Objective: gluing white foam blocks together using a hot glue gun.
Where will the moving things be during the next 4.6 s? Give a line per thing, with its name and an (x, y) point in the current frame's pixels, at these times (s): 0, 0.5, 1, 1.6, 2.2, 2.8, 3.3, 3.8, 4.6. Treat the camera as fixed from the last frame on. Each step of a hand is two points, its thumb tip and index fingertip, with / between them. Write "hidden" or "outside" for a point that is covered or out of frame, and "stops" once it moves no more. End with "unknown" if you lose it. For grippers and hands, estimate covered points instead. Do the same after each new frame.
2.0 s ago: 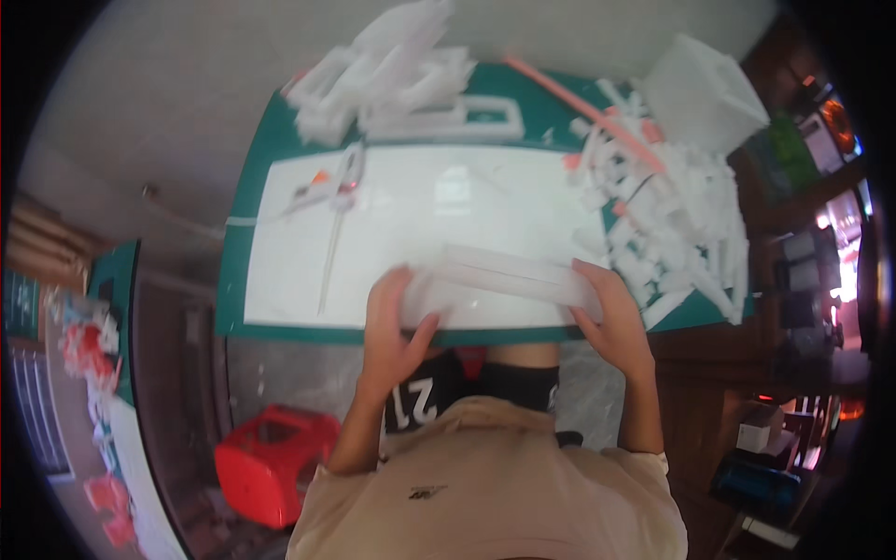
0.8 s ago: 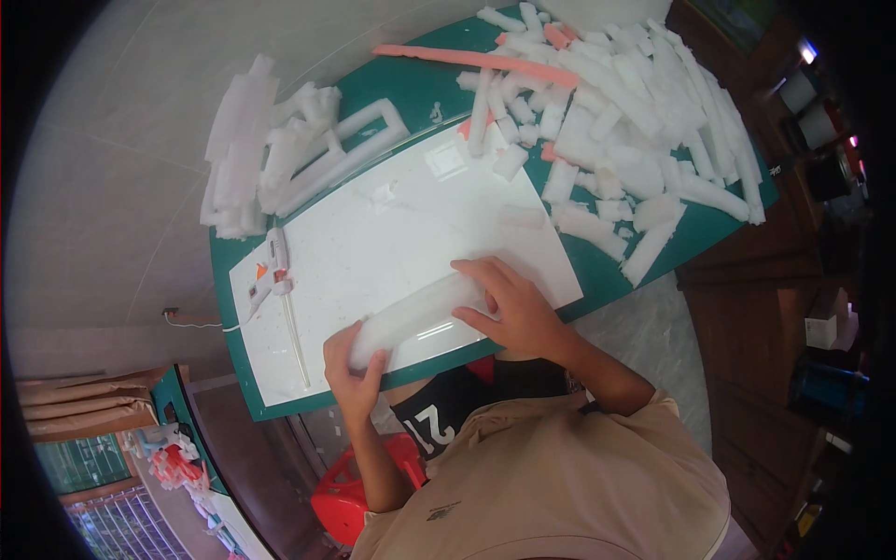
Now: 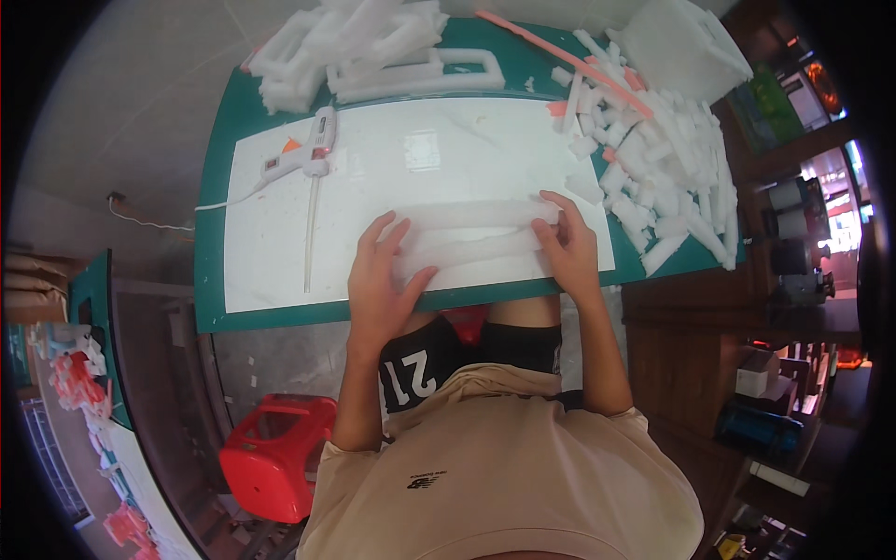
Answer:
wide white foam block: (672, 225) (672, 225) (672, 225) (677, 218) (613, 175) (611, 175) (605, 186) (608, 190) (626, 185)
left hand: (430, 270)/(405, 224) (429, 277)/(433, 253) (423, 276)/(429, 252) (416, 280)/(420, 255) (405, 277)/(406, 252) (414, 276)/(415, 250) (417, 274)/(416, 250) (415, 273)/(416, 250) (424, 274)/(423, 249)
right hand: (535, 224)/(544, 199) (559, 230)/(576, 199) (681, 246)/(698, 234) (682, 231)/(692, 219) (630, 187)/(632, 167) (623, 177)/(623, 168) (609, 189)/(614, 176) (607, 204)/(610, 179) (623, 203)/(637, 181)

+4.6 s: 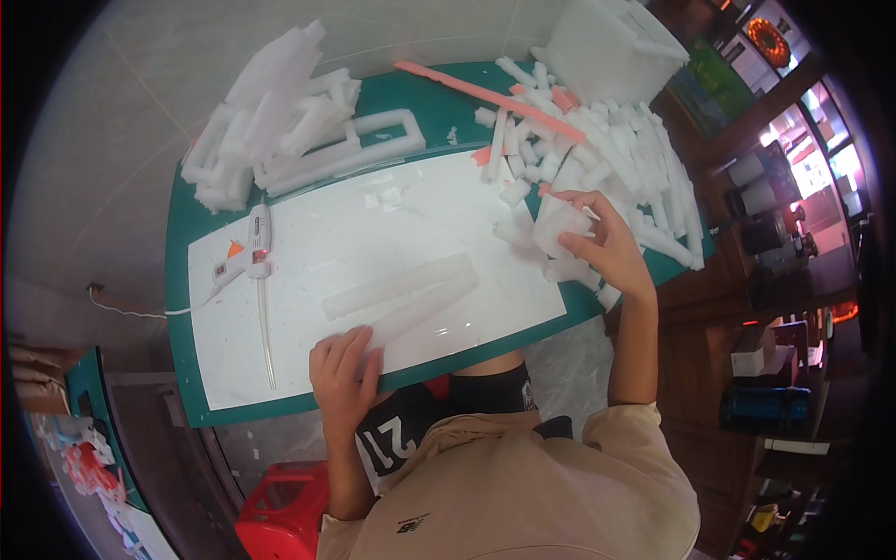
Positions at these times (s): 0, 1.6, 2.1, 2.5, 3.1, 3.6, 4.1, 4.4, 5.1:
wide white foam block: (560, 225) (451, 338) (477, 387) (471, 377) (567, 282) (586, 226) (617, 204) (609, 185) hidden
left hand: (374, 353)/(367, 332) (386, 378)/(367, 354) (428, 404)/(407, 391) (423, 400)/(403, 388) (340, 358)/(334, 342) (341, 358)/(333, 344) (353, 359)/(344, 345) (361, 359)/(353, 347) (360, 357)/(353, 343)
right hand: (560, 244)/(572, 217) (439, 378)/(441, 315) (479, 443)/(482, 347) (454, 418)/(458, 356) (559, 294)/(563, 265) (603, 227)/(598, 194) (618, 224)/(615, 191) (608, 203)/(611, 170) (528, 232)/(527, 219)

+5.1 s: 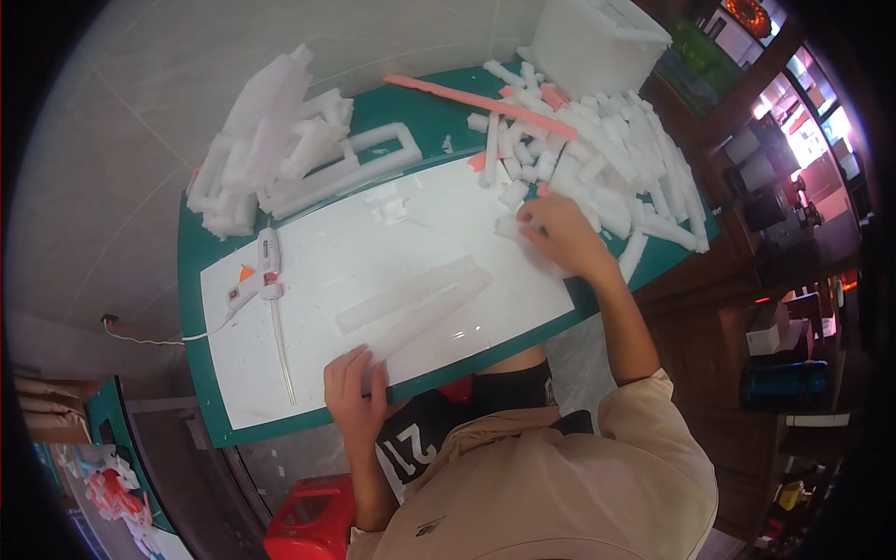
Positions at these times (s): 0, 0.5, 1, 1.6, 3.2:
short white foam block: (512, 228) (523, 189) (512, 192) (505, 234) (502, 255)
short white foam block: (542, 215) (542, 215) (542, 215) (515, 222) (512, 243)
right hand: (529, 232)/(527, 220) (534, 188)/(524, 177) (526, 187)/(514, 184) (521, 243)/(514, 216) (518, 267)/(514, 238)

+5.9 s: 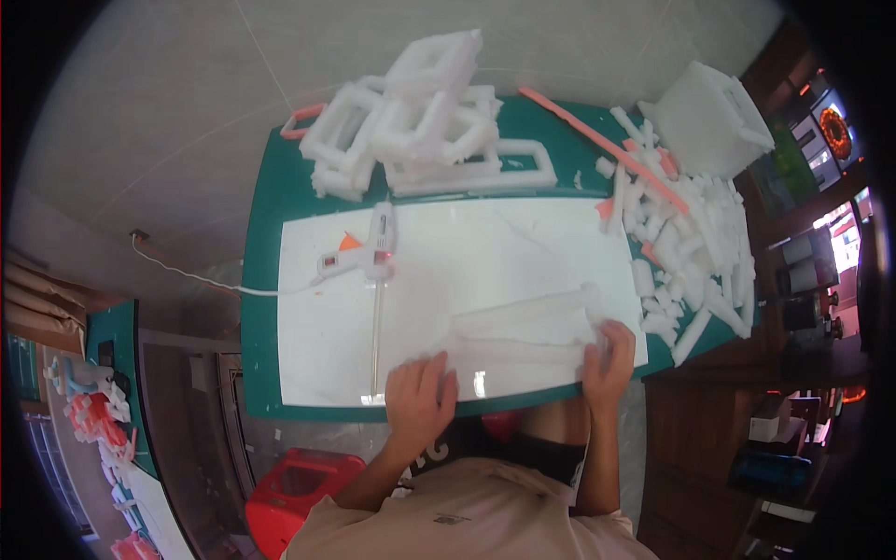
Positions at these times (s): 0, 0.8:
left hand: (449, 375)/(443, 356) (434, 357)/(423, 333)
right hand: (595, 347)/(608, 327) (572, 351)/(584, 330)

